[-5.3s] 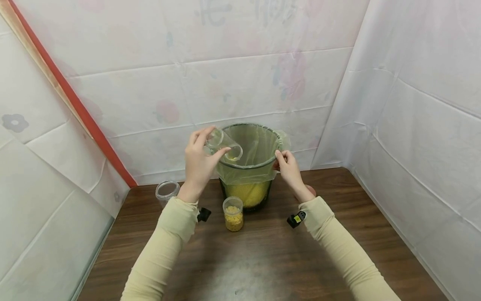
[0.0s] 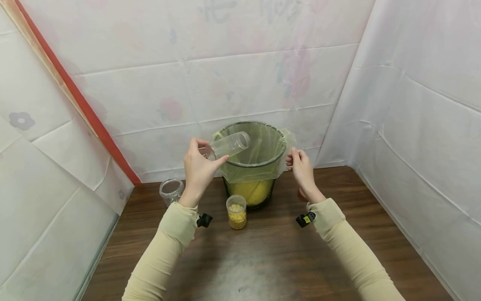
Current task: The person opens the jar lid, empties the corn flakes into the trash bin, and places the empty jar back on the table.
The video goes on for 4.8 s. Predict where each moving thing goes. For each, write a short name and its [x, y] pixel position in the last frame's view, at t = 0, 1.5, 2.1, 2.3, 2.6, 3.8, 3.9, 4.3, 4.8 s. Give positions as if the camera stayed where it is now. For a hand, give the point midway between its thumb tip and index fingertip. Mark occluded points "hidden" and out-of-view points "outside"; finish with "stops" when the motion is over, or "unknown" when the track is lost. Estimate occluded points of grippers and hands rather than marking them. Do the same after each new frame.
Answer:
empty tall clear plastic jar: [228, 146] [228, 148] [219, 152] [216, 154] [211, 158] [199, 175] [199, 177] [198, 184] [194, 192]
left hand: [211, 150] [212, 156] [208, 161] [208, 162] [206, 166] [197, 182] [196, 184] [194, 191] [189, 200]
right hand: [285, 151] [284, 159] [284, 165] [285, 166] [284, 170] [276, 188] [276, 190] [276, 196] [280, 201]

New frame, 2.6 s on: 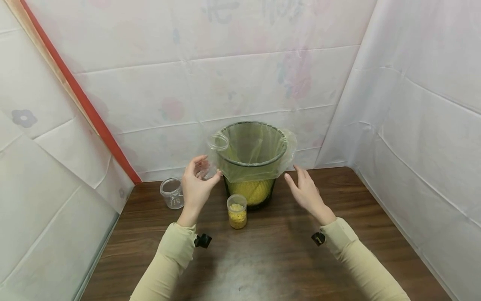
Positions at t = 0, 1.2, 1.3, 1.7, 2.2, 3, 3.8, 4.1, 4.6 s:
empty tall clear plastic jar: [213, 157] [200, 174] [200, 176] [200, 183] [195, 191] [183, 204] [175, 206] [172, 207] [171, 208]
left hand: [207, 165] [198, 181] [197, 183] [195, 190] [190, 199] [178, 209] [169, 211] [166, 213] [165, 213]
right hand: [285, 170] [277, 188] [277, 190] [277, 195] [280, 201] [286, 205] [292, 212] [294, 212] [300, 212]

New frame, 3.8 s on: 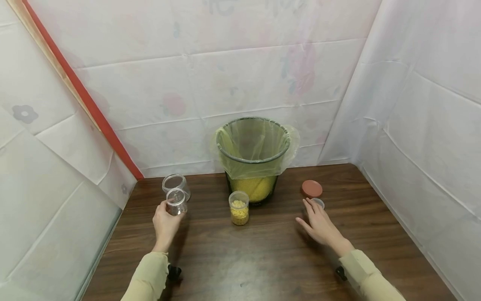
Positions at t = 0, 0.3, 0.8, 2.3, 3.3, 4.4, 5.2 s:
left hand: [170, 208] [168, 209] [167, 210] [165, 212] [157, 202] [188, 203] [198, 206]
right hand: [295, 210] [297, 210] [303, 209] [306, 209] [302, 207] [267, 206] [251, 202]

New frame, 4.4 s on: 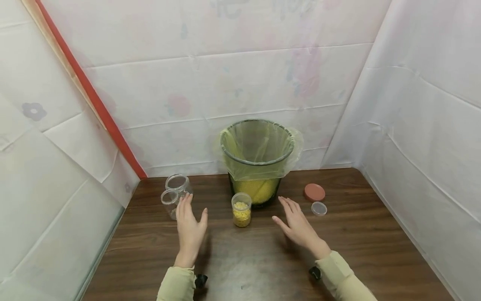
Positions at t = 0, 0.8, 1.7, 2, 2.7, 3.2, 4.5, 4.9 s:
clear jar of corn flakes: [241, 211] [241, 211] [240, 211] [239, 211] [242, 211] [246, 212] [255, 210] [256, 212]
clear plastic jar lid: [241, 200] [241, 200] [240, 200] [239, 200] [244, 201] [250, 199] [267, 197] [268, 199]
left hand: [191, 203] [201, 207] [202, 209] [202, 209] [206, 211] [217, 212] [243, 216] [244, 218]
right hand: [270, 208] [254, 203] [234, 203] [232, 203] [236, 203] [242, 202] [259, 199] [261, 201]

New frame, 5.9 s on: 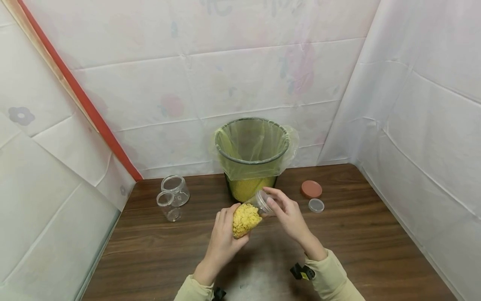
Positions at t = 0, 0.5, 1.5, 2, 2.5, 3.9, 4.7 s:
clear jar of corn flakes: [251, 215] [251, 216] [253, 218] [254, 220] [251, 224] [254, 221] [250, 225]
left hand: [238, 220] [235, 219] [239, 223] [241, 225] [245, 232] [242, 225] [244, 234]
right hand: [260, 195] [254, 194] [258, 201] [258, 199] [257, 207] [260, 196] [254, 201]

